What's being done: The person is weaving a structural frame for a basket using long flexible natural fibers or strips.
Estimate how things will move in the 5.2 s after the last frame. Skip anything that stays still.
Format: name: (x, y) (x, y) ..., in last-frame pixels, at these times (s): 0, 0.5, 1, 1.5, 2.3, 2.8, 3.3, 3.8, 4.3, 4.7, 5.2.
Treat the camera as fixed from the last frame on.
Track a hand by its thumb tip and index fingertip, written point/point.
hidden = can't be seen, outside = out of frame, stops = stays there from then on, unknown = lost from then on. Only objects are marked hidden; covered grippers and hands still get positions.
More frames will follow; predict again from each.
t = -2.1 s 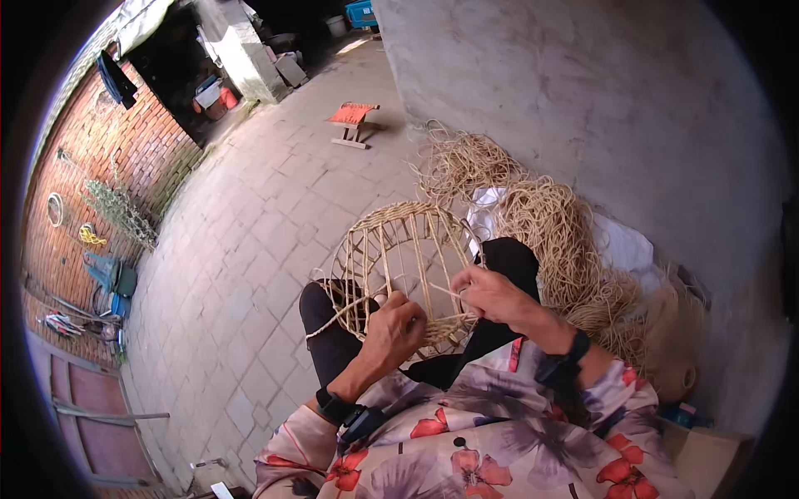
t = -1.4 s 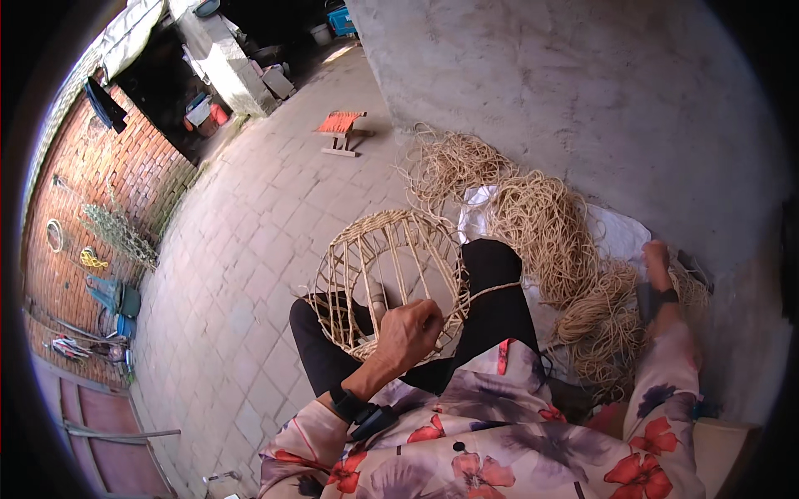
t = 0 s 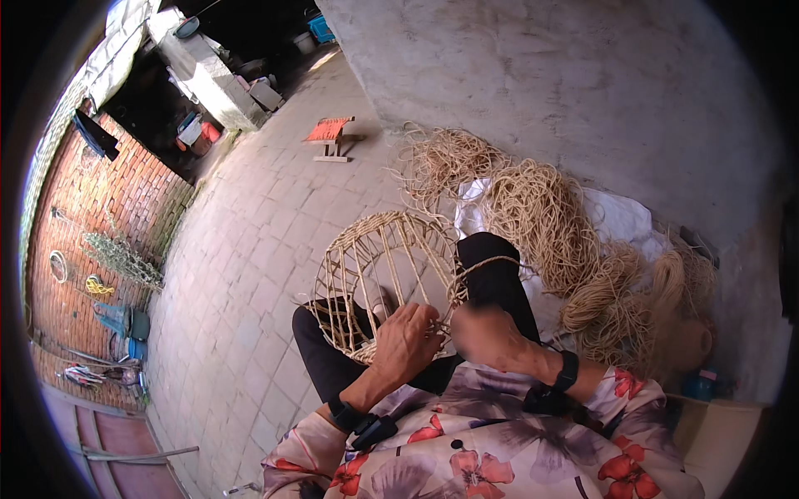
twisted straw weaving strand: (489, 259) (490, 263) (497, 292) (481, 284) (488, 280) (487, 264) (546, 267) (486, 270) (480, 259) (473, 273) (467, 286)
left hand: (442, 332)/(434, 320) (442, 331)/(433, 325) (442, 319)/(435, 319) (440, 325)/(435, 320) (442, 331)/(435, 320) (446, 329)/(439, 316) (444, 320)/(445, 308) (425, 306)/(421, 303) (430, 295)/(430, 289) (427, 315)/(437, 288) (374, 319)/(385, 312)
right hand: (457, 332)/(462, 323) (450, 336)/(463, 337) (649, 210)/(654, 213) (505, 299)/(501, 293) (464, 316)/(449, 316) (489, 322)/(509, 319) (681, 182)/(666, 201) (532, 254)/(533, 253) (454, 334)/(442, 316) (453, 326)/(448, 314) (433, 326)/(416, 318)

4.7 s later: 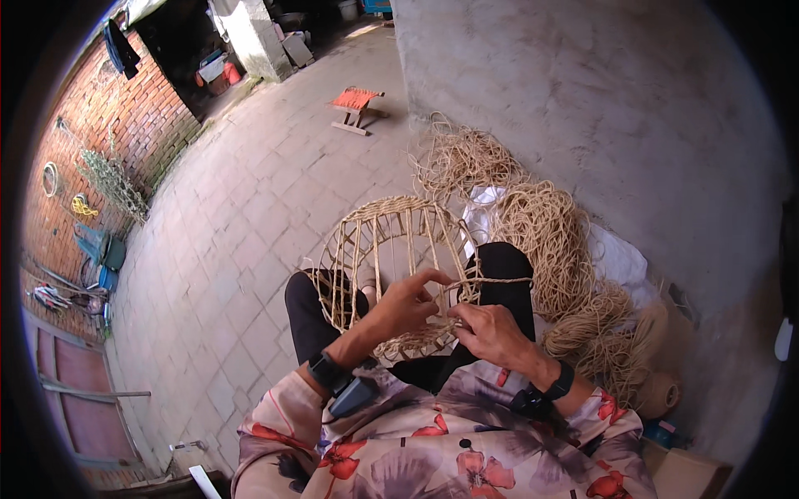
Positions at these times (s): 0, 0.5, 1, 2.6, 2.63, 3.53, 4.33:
round woven basket frame: (397, 272) (394, 274) (397, 274) (386, 282) stops
twisted straw weaving strand: (489, 281) (487, 293) (469, 294) (470, 293) (469, 293) (337, 339) (300, 335)
left hand: (435, 312)/(450, 287) (383, 306)/(394, 300) (413, 279)/(415, 269) (365, 309)/(387, 266) (363, 309)/(383, 266) (261, 366)/(251, 364) (348, 346)/(346, 352)
right hand: (458, 329)/(456, 315) (443, 325)/(429, 314) (412, 345)/(413, 325) (368, 350)/(377, 337) (370, 350)/(378, 337) (380, 324)/(363, 322) (380, 324)/(368, 324)

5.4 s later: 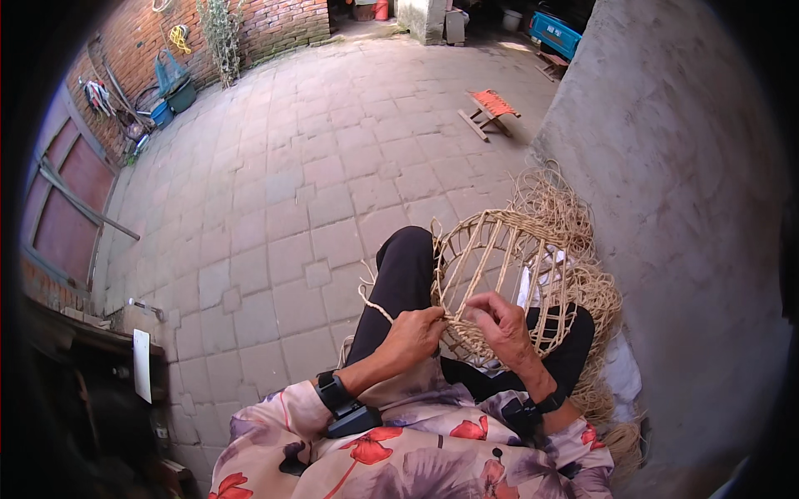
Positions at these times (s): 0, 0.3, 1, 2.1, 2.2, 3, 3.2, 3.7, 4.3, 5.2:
twisted straw weaving strand: (378, 308) (385, 316) (394, 306) (476, 301) (499, 295) (460, 311) (463, 312) (469, 309) (467, 301) (473, 323)
left hand: (443, 325)/(443, 321) (451, 334)/(451, 319) (456, 333)/(452, 320) (453, 335)/(451, 319) (453, 334)/(452, 318) (438, 305)/(450, 317) (437, 306)/(450, 310) (439, 302)/(448, 304) (446, 303)/(447, 310) (451, 299)/(456, 296)
right hand: (478, 314)/(470, 303) (470, 296)/(462, 279) (457, 305)/(453, 273) (553, 270)/(536, 293) (588, 262)/(569, 277) (493, 291)/(474, 304) (498, 296)/(481, 314) (501, 285)/(487, 307) (501, 275)/(486, 299) (496, 322)/(483, 341)

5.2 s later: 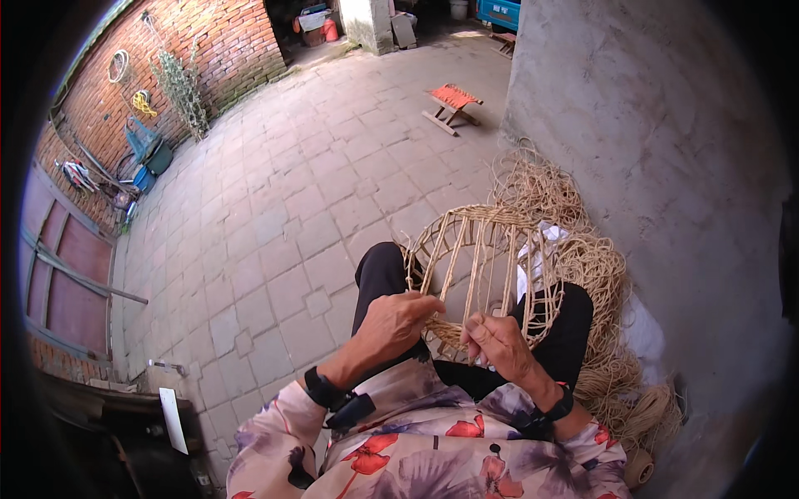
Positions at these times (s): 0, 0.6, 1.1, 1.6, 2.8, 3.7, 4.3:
twisted straw weaving strand: (452, 324) (457, 279) (469, 286) (493, 290) (477, 293) (541, 334) (565, 316)
left hand: (425, 304)/(431, 300) (442, 316)/(442, 315) (438, 318)/(445, 320) (436, 316)/(446, 307) (485, 324)/(479, 321) (505, 351)/(506, 330) (510, 330)/(507, 326)
right hand: (473, 320)/(467, 340) (476, 265)/(471, 271) (472, 291)/(472, 278) (508, 309)/(500, 296) (495, 293)/(494, 292) (571, 313)/(555, 321) (642, 286)/(632, 289)

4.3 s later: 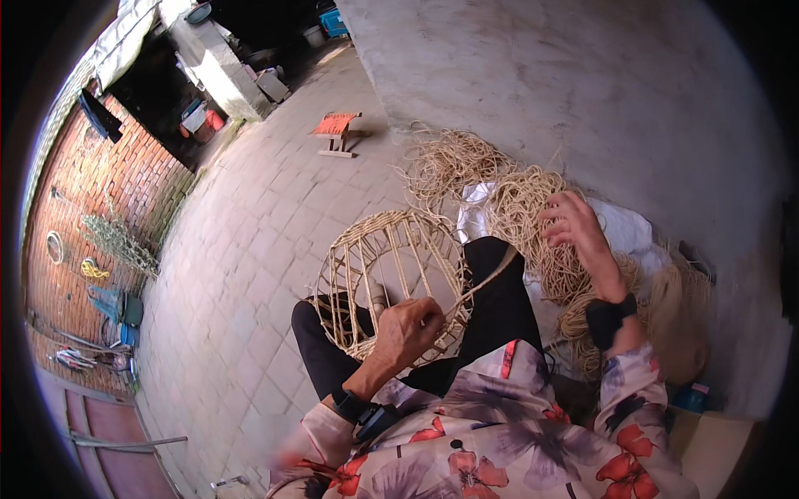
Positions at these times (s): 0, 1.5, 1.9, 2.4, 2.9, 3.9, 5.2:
twisted straw weaving strand: (489, 277) (470, 317) (488, 347) (467, 327) (449, 309) (446, 315) (428, 286)
left hand: (440, 320)/(436, 317) (433, 349)/(424, 325) (442, 340)/(444, 322) (442, 331)/(444, 318) (437, 324)/(440, 317) (439, 319)/(439, 312) (428, 307)/(425, 306)
right hand: (560, 200)/(551, 209) (485, 310)/(492, 321) (482, 301)/(488, 322) (502, 160)/(485, 184) (468, 328)/(452, 324) (460, 327)/(438, 313) (490, 272)/(484, 273)

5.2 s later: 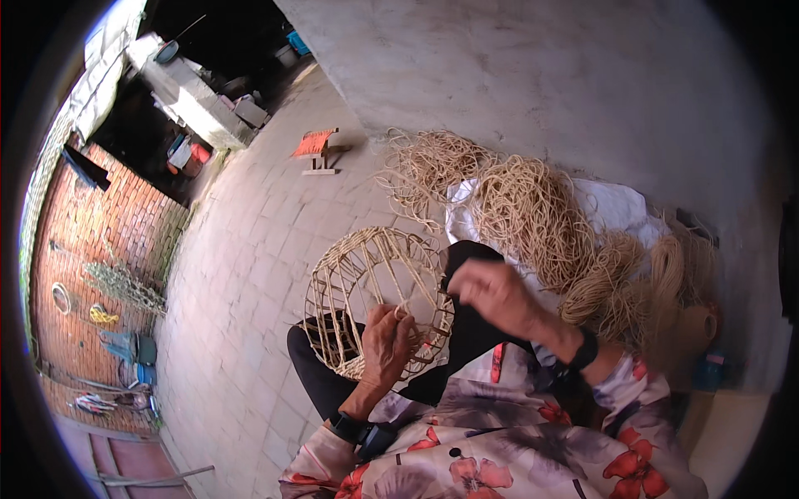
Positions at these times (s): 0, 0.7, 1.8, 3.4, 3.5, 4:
round woven basket frame: (378, 301) (371, 304) (366, 306) stops
twisted straw weaving strand: (407, 299) (426, 291) (400, 326) (354, 330) (360, 329) (368, 335)
left hand: (409, 320)/(407, 320) (416, 315)/(421, 292) (375, 337)/(383, 326) (345, 313)/(350, 302) (355, 307)/(359, 295) (361, 325)/(362, 289)
right hand: (459, 281)/(455, 283) (444, 340)/(437, 330) (431, 324)/(417, 317) (379, 372)/(364, 358) (374, 369)/(366, 357) (370, 365)/(372, 357)

